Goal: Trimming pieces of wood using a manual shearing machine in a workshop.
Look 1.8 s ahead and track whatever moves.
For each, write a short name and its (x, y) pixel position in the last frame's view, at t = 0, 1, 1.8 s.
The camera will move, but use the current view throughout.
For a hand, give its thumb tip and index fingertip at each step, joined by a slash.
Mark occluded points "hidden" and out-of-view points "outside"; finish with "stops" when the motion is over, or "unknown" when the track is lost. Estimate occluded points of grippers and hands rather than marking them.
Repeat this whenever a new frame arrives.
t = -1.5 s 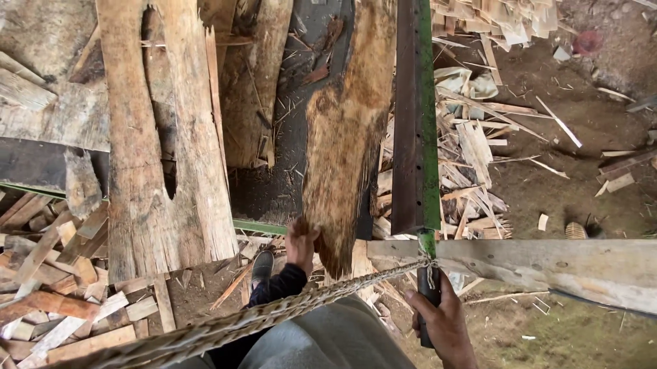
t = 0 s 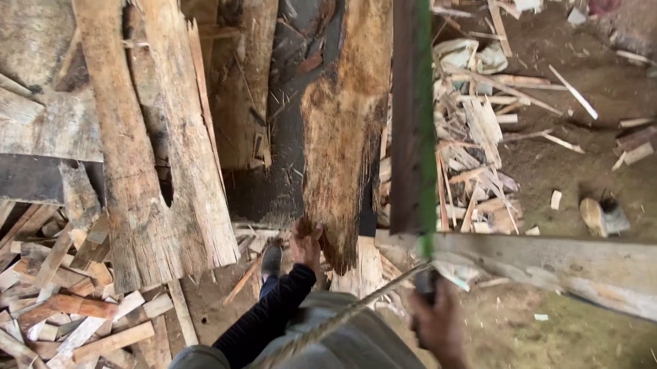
irregular brown wood veneer strip: (346, 125) (333, 124) (326, 150)
green shear blade lever with black handle: (414, 144) (431, 143) (433, 148)
left hand: (317, 236)/(312, 232) (329, 251)/(317, 218) (305, 233)/(307, 229)
right hand: (408, 290)/(421, 278) (428, 295)/(453, 282) (366, 268)/(362, 249)

